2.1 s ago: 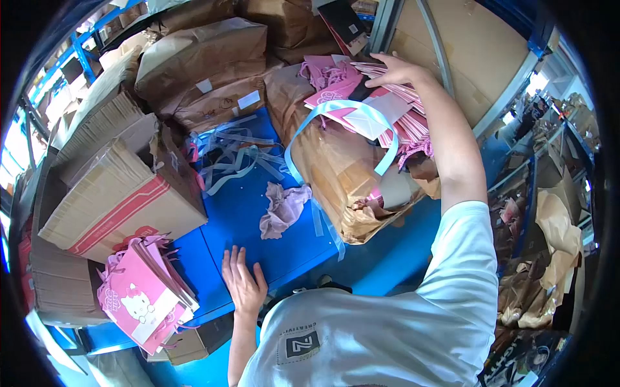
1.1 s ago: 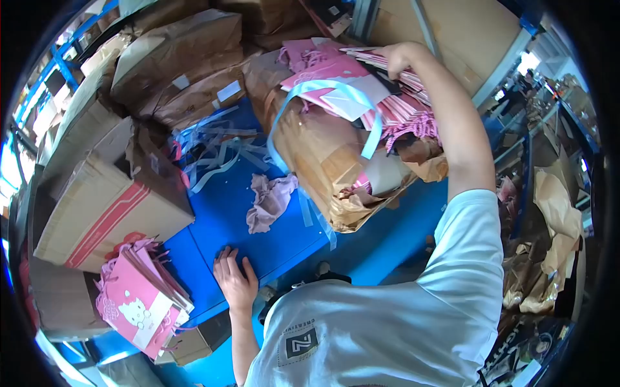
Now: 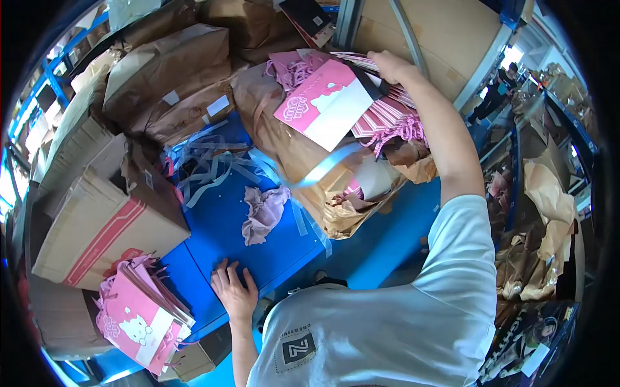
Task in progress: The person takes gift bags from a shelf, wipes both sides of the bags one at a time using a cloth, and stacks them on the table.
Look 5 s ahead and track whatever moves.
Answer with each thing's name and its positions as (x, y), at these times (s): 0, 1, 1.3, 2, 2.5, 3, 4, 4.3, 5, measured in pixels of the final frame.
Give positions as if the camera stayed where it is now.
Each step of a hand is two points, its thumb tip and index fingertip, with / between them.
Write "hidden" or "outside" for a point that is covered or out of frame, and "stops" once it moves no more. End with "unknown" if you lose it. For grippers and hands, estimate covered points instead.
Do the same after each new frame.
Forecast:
bunch of pink Hello Kitty gift bags: (373, 68) (295, 47) (220, 239) (225, 242) (244, 244) (238, 260) (214, 243) (213, 247) (219, 256)
pink Hello Kitty gift bag: hidden hidden (208, 254) (230, 260) hidden hidden (212, 255) (209, 256) (216, 267)
left hand: (245, 273)/(238, 267) (237, 269)/(239, 253) (149, 304)/(182, 261) (241, 293)/(228, 272) (228, 295)/(217, 281) (225, 279)/(180, 265) (190, 269)/(180, 260) (184, 270)/(179, 261) (198, 295)/(197, 279)
right hand: (385, 75)/(372, 61) (351, 73)/(339, 60) (263, 245)/(252, 253) (278, 244)/(280, 202) (285, 255)/(270, 221) (266, 275)/(240, 248) (232, 242)/(230, 232) (234, 244)/(233, 233) (225, 242)/(241, 233)

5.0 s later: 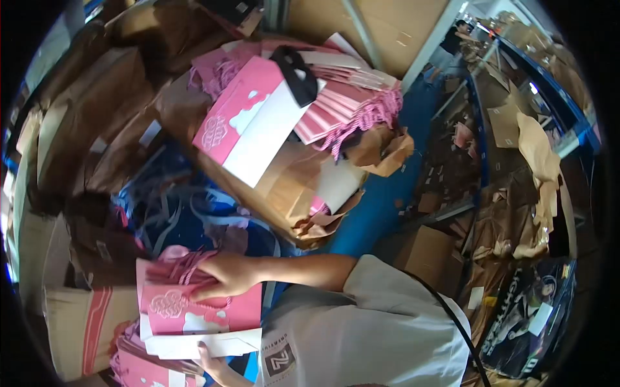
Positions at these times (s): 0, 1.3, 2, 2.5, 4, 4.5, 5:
lilac wiping cloth: (232, 237) (205, 232) (213, 241) (207, 315) (230, 287) (233, 291) (237, 291)
bunch of pink Hello Kitty gift bags: (200, 305) (219, 321) (211, 286) stops
pink Hello Kitty gift bag: (201, 319) (225, 327) (217, 293) stops
left hand: (196, 345)/(189, 328) (239, 353)/(231, 336) (230, 339)/(243, 339) (205, 323)/(180, 318) (206, 322)/(178, 317) (208, 319)/(182, 315) (212, 317)/(183, 316)
right hand: (199, 300)/(212, 283) (212, 230)/(203, 227) (219, 238)/(207, 240) (221, 324)/(201, 322) (243, 292)/(229, 283) (247, 300)/(234, 284) (252, 303)/(239, 285)

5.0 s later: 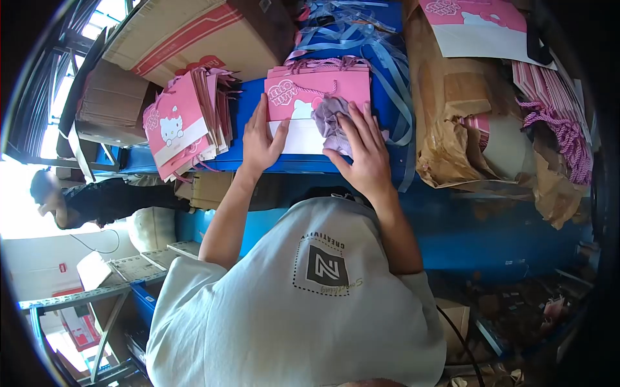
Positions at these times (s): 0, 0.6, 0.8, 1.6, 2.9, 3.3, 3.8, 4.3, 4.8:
lilac wiping cloth: (333, 121) (338, 121) (339, 120) (341, 81) (289, 129) (289, 128) (306, 134) (308, 135) (349, 124)
left hand: (286, 122)/(267, 99) (292, 127)/(268, 101) (291, 126)/(266, 101) (292, 128)/(267, 100) (297, 147)/(260, 101) (296, 154)/(269, 101) (290, 148)/(271, 100) (293, 147)/(276, 102) (303, 146)/(273, 100)
right hand: (329, 146)/(341, 118) (344, 141)/(353, 123) (344, 139)/(352, 119) (344, 96)/(349, 78) (284, 150)/(272, 138) (284, 151)/(272, 140) (305, 160)/(291, 147) (305, 156)/(293, 141) (356, 139)/(353, 118)

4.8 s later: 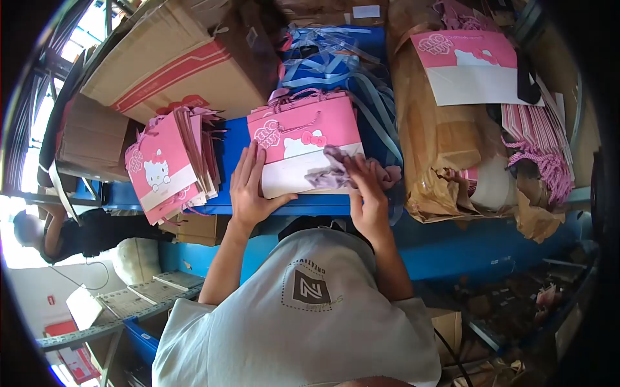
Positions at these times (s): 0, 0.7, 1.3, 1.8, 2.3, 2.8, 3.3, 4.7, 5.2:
lilac wiping cloth: (341, 171) (351, 156) (363, 158) (383, 159) (317, 145) (284, 126) (334, 163) (286, 131) (314, 138)
pink Hello Kitty gift bag: (306, 148) (242, 117) (274, 144) (307, 159) (307, 141) stops
left hand: (295, 191)/(264, 147) (254, 176)/(245, 168) (299, 200)/(305, 193) (278, 184)/(260, 157) (277, 180)/(254, 153) (276, 180)/(251, 154) (279, 184)/(260, 166) (273, 186)/(253, 160) (275, 188)/(254, 153)
right hand: (348, 185)/(346, 166) (367, 173)/(367, 161) (371, 172)/(371, 159) (377, 179)/(381, 163) (295, 165)/(292, 140) (260, 155)/(245, 139) (309, 190)/(300, 175) (265, 156)/(251, 136) (328, 129)/(318, 112)

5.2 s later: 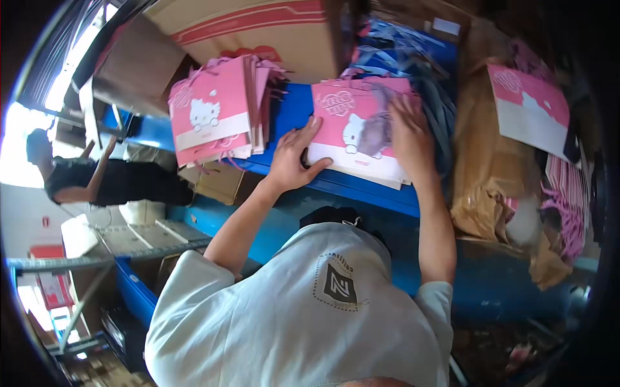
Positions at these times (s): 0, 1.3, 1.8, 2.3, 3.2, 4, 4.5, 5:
lilac wiping cloth: (380, 126) (390, 136) (368, 135) (361, 127) (375, 167) (405, 167) (414, 171) (403, 169)
pink Hello Kitty gift bag: (360, 133) (360, 133) (360, 133) (360, 133) (360, 133) (368, 130) (342, 99) (224, 87)
left hand: (326, 162)/(317, 121) (333, 167)/(335, 136) (313, 152)/(311, 126) (310, 148)/(310, 124) (327, 162)/(323, 128) (361, 169)/(365, 146) (297, 86)/(281, 85) (204, 118)/(200, 106)
right hand: (395, 121)/(390, 103) (376, 134)/(381, 121) (333, 137)/(335, 128) (330, 125)/(333, 117) (380, 177)/(387, 153) (413, 180)/(421, 164) (424, 186)/(423, 172) (416, 183)/(418, 169)

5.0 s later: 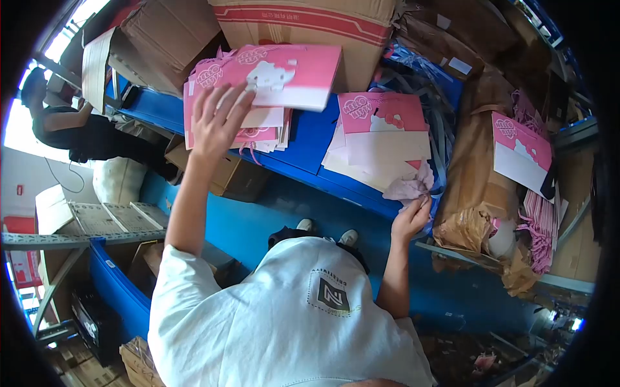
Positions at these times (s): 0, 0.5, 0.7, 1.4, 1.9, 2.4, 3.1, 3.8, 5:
lilac wiping cloth: (411, 185) (411, 183) (417, 180) (374, 143) (381, 149) (400, 154) (396, 150) (382, 134) (425, 142)
pink Hello Kitty gift bag: (269, 77) (269, 91) stops
left hand: (245, 104)/(247, 91) (278, 130)/(268, 101) (284, 132)/(274, 105) (336, 174)/(335, 164) (353, 158)/(348, 151) (359, 142)/(359, 130) (363, 139)/(364, 123) (371, 151)/(375, 134) (366, 148)/(367, 130)
right hand: (420, 198)/(422, 187) (417, 197)/(421, 188) (423, 191)/(428, 181) (382, 150)/(388, 141) (387, 156)/(394, 151) (403, 159)/(411, 150) (398, 166)/(402, 149) (376, 153)/(372, 129) (413, 158)/(422, 138)

